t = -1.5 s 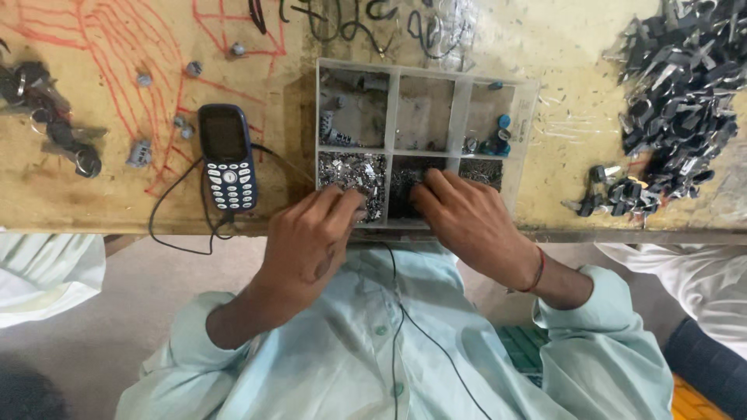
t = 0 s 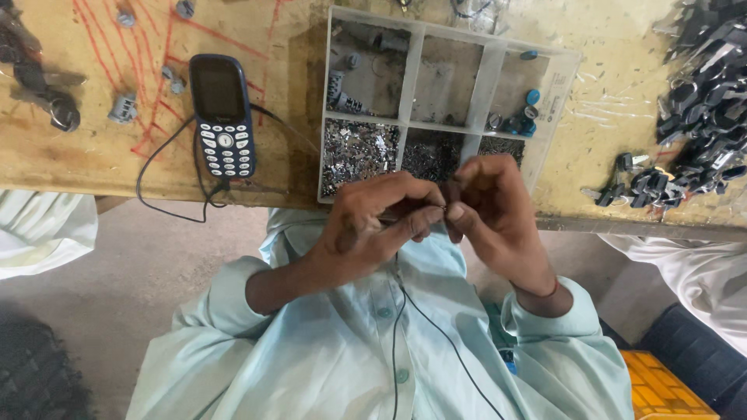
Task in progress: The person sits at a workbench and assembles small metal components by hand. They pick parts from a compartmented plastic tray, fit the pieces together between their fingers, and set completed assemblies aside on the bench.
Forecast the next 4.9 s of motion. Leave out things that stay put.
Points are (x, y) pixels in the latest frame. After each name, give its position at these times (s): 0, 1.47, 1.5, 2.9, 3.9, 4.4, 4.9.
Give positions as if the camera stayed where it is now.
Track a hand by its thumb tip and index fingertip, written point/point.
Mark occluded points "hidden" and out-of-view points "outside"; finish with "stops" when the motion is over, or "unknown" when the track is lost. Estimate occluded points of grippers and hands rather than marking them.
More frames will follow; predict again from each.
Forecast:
grey metal lock cylinder: (393, 42) (393, 42) (393, 42) (447, 203) (444, 198) (436, 210) (451, 210)
blue lock cap: hidden hidden hidden hidden hidden (533, 97) (464, 211)
left hand: (435, 214)/(435, 201) (431, 220)/(435, 211) (431, 220)/(435, 210) (433, 215)/(426, 213) (437, 216)/(437, 190) (426, 212)/(431, 203) (432, 226)/(431, 221)
right hand: (452, 203)/(457, 186) (448, 223)/(458, 215) (448, 223)/(459, 213) (440, 204)/(459, 179) (449, 208)/(460, 193) (530, 105)/(541, 93) (480, 206)/(471, 194)

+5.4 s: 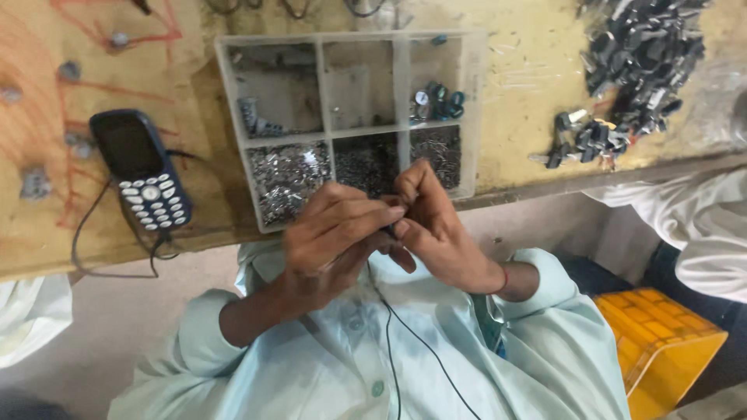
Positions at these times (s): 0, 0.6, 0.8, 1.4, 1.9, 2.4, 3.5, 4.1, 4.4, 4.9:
grey metal lock cylinder: (391, 228) (387, 216) (391, 216) (392, 217) (394, 214) (393, 202) (411, 212) (509, 104) stops
blue lock cap: (408, 208) (396, 217) (400, 215) (401, 216) (403, 214) (400, 201) (422, 212) (509, 117) stops
black-headed keys on a ring: (568, 119) (612, 107) (459, 204) (428, 210) (439, 204) hidden (438, 211) (506, 137) stops
left hand: (393, 234)/(394, 206) (396, 220)/(396, 202) (395, 220)/(398, 197) (386, 222)/(395, 196) (389, 221)/(393, 190) (382, 219)/(380, 189) (409, 236)/(401, 197) (304, 198)/(298, 194) (305, 213)/(293, 203) (296, 201)/(287, 194)
right hand: (387, 222)/(402, 197) (603, 120)/(586, 122) (481, 193)/(477, 173) (438, 201)/(431, 185) (437, 192)/(436, 170) (426, 200)/(396, 172) (444, 232)/(420, 172) (381, 193)/(378, 179) (382, 184)/(377, 176) (387, 184)/(384, 173)

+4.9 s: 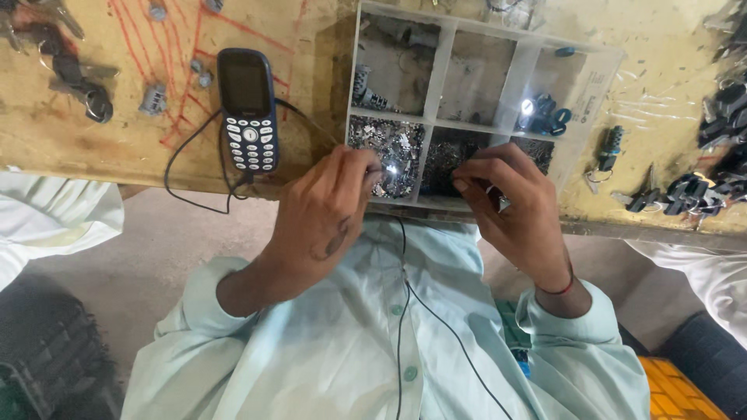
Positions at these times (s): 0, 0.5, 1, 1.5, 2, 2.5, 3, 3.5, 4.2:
left hand: (375, 180)/(370, 170) (412, 196)/(411, 183) (451, 220)/(472, 206) (458, 223)/(484, 212) (461, 230)/(481, 204) (384, 169)/(385, 148) (379, 188)/(389, 155) (371, 189)/(375, 162) (435, 207)/(435, 192)
right hand: (463, 185)/(465, 174) (465, 202)/(464, 194) (481, 213)/(472, 212) (480, 218)/(470, 216) (475, 225)/(477, 218) (515, 184)/(520, 171) (504, 186)/(512, 180) (513, 187)/(522, 179) (473, 214)/(486, 201)

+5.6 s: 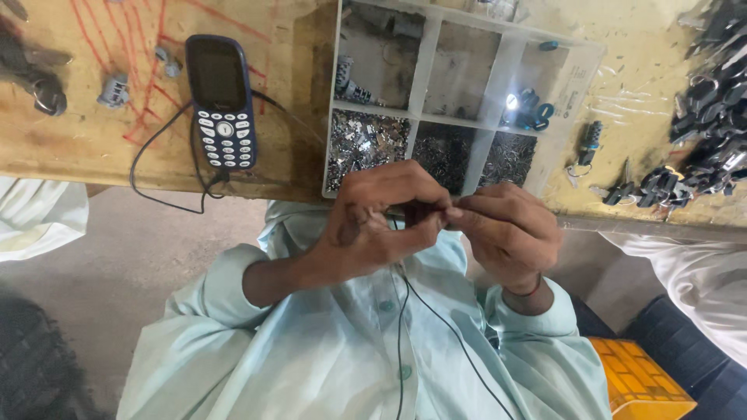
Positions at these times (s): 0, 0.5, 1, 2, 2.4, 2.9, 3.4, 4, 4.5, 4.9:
grey metal lock cylinder: (595, 131) (595, 131) (595, 131) (595, 131) (595, 131) (595, 131) (595, 131) (595, 131) (595, 131) (577, 132)
black-headed keys on a ring: (581, 163) (581, 163) (581, 163) (581, 163) (581, 163) (581, 163) (581, 163) (581, 163) (581, 163) (598, 173)
grey metal lock cylinder: (406, 26) (409, 17) (456, 141) (458, 208) (470, 198) (466, 198) (462, 199) (466, 204) (460, 224) (472, 216)
blue lock cap: hidden hidden hidden hidden hidden (561, 95) (555, 110) (522, 70) stops
blue lock cap: hidden hidden hidden hidden hidden hidden hidden (466, 205) (464, 228) (477, 218)
left hand: (436, 224)/(444, 207) (435, 237)/(437, 231) (435, 200)/(436, 193) (444, 216)/(427, 214) (451, 221)/(454, 191) (440, 224)/(452, 215) (438, 211)/(455, 208) (455, 218)/(452, 217) (458, 233)/(468, 211) (469, 227)/(486, 203)
right hand: (449, 219)/(466, 209) (411, 18)/(425, 9) (461, 164)/(476, 114) (473, 198)/(461, 184) (462, 204)/(479, 177) (556, 109)/(566, 110) (557, 120)/(562, 98) (478, 209)/(476, 194) (534, 202)/(533, 188) (587, 182)/(605, 176)

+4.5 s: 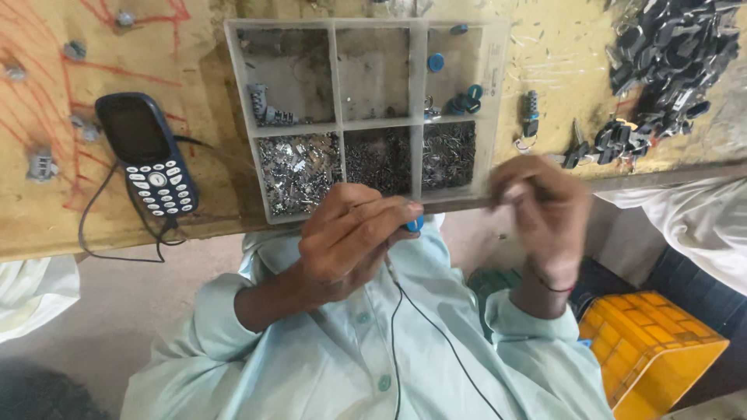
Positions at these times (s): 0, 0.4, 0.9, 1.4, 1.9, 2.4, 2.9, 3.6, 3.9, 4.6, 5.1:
grey metal lock cylinder: (531, 102) (521, 101) (393, 151) (397, 166) (399, 173) (427, 174) (388, 152) hidden hidden hidden hidden
blue lock cap: (531, 115) (532, 109) (402, 161) (405, 172) (407, 182) (430, 179) (401, 161) hidden hidden hidden hidden
black-headed keys on a ring: (526, 134) (549, 138) (417, 185) (430, 190) (438, 205) (457, 206) (432, 187) hidden hidden hidden hidden
grey metal lock cylinder: (405, 220) (417, 209) (407, 207) (406, 209) (406, 220) (417, 227) (403, 212) hidden hidden hidden hidden
blue lock cap: (414, 223) (426, 210) (421, 208) (415, 207) (417, 219) (425, 227) (414, 213) hidden hidden hidden hidden
left hand: (413, 228)/(411, 206) (425, 220)/(429, 194) (409, 211)/(405, 188) (413, 221)/(403, 200) (417, 233)/(406, 212) (424, 244)/(413, 225) (411, 227)/(403, 201) (316, 197)/(314, 162) (312, 203)/(305, 194) (318, 192)/(316, 181) (390, 202)/(396, 186)
right hand: (487, 180)/(483, 167) (542, 149)/(558, 139) (427, 197)/(445, 194) (428, 219)/(451, 197) (420, 230)/(471, 213) (472, 222)/(505, 209) (427, 243)/(455, 214) (400, 182)/(403, 167) (390, 178)/(395, 166) (385, 166)/(390, 155) (413, 186)/(411, 187)

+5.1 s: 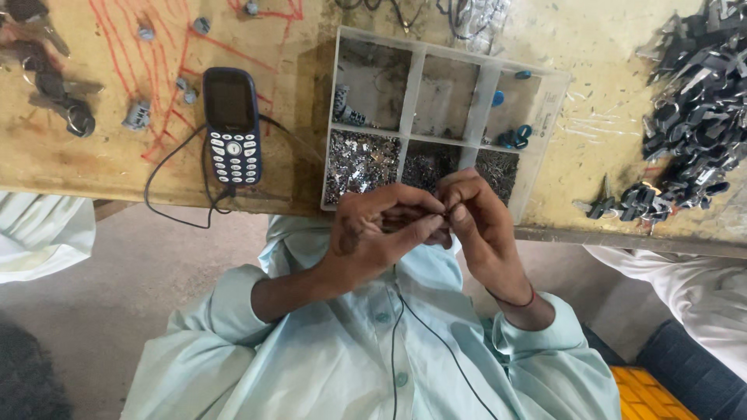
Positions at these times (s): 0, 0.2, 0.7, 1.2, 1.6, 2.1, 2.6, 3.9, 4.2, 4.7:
grey metal lock cylinder: (340, 99) (340, 99) (340, 99) (340, 99) (340, 99) (340, 99) (340, 99) (443, 198) (444, 208) (429, 210)
left hand: (430, 220)/(438, 207) (432, 226)/(439, 215) (426, 224)/(429, 212) (427, 221)/(429, 211) (427, 226)/(427, 216) (436, 203)/(441, 194) (429, 216)/(435, 208) (417, 216)/(419, 207) (421, 218)/(418, 213) (424, 218)/(417, 212)
right hand: (454, 210)/(449, 211) (460, 218)/(453, 220) (447, 217)/(457, 203) (480, 200)/(491, 193) (474, 203)/(479, 191) (453, 205)/(466, 199) (446, 217)/(453, 210) (451, 209)/(451, 169) (466, 199)/(451, 184) (462, 224)/(439, 199)

